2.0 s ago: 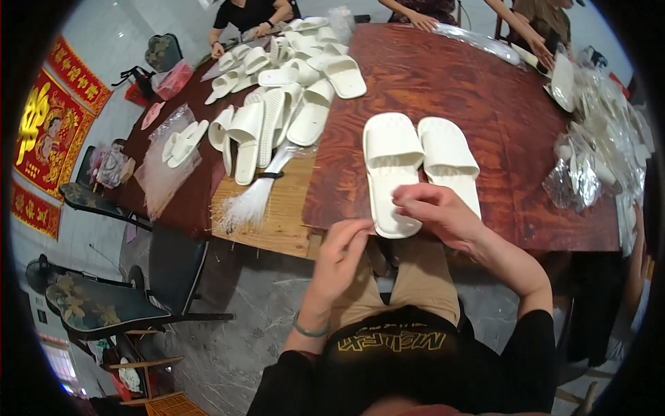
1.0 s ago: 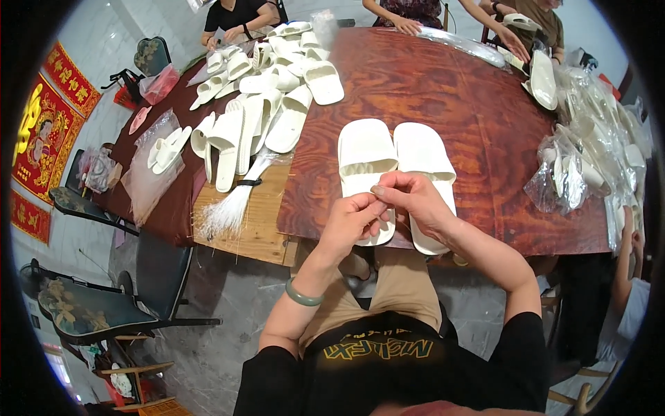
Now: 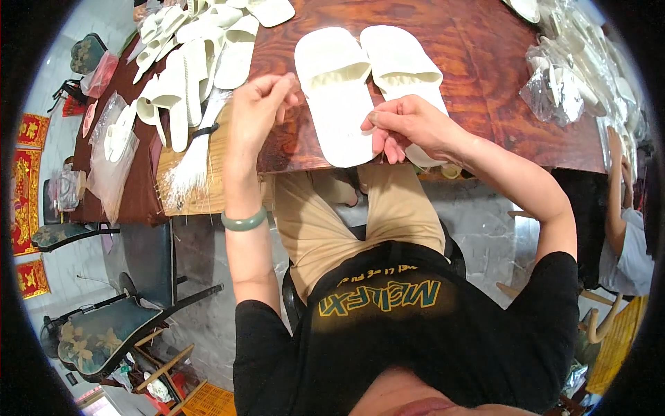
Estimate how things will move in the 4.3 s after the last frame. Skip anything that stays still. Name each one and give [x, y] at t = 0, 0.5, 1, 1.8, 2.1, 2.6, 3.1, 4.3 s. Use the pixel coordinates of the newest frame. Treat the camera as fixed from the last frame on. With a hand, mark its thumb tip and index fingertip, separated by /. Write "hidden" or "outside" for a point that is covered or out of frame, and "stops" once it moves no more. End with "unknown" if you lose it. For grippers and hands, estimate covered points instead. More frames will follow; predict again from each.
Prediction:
white slipper marked 40: [408, 89] [408, 89] [408, 89] [405, 95] [394, 90] [408, 97] stops
thin plastic loop tie: [332, 104] [343, 63] [336, 17] [336, 8] hidden hidden hidden hidden
left hand: [293, 77]/[297, 89] [346, 35]/[323, 45] [322, 28]/[323, 34] outside [376, 23]/[376, 25] [394, 49]/[392, 52] [392, 45]/[390, 48] [395, 36]/[392, 40]
right hand: [371, 117]/[365, 133] [352, 84]/[350, 100] [345, 79]/[344, 94] [445, 138]/[436, 116] [416, 123]/[412, 104] [413, 94]/[417, 94] [408, 86]/[409, 83] [410, 85]/[412, 77]

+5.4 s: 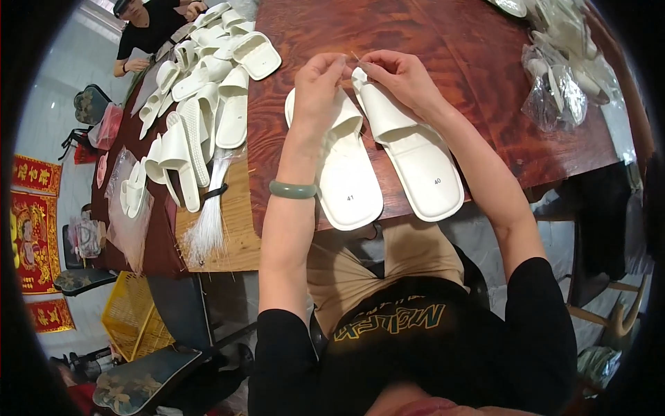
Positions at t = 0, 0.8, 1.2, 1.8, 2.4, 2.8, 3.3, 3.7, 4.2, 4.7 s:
thin plastic loop tie: [354, 59] [356, 69] [358, 73] [367, 66] [366, 66] [365, 67] [369, 67] [364, 65] stops
left hand: [343, 58]/[347, 58] [348, 63]/[354, 64] [353, 68]/[357, 68] [360, 65]/[362, 64] [358, 67]/[360, 66] stops

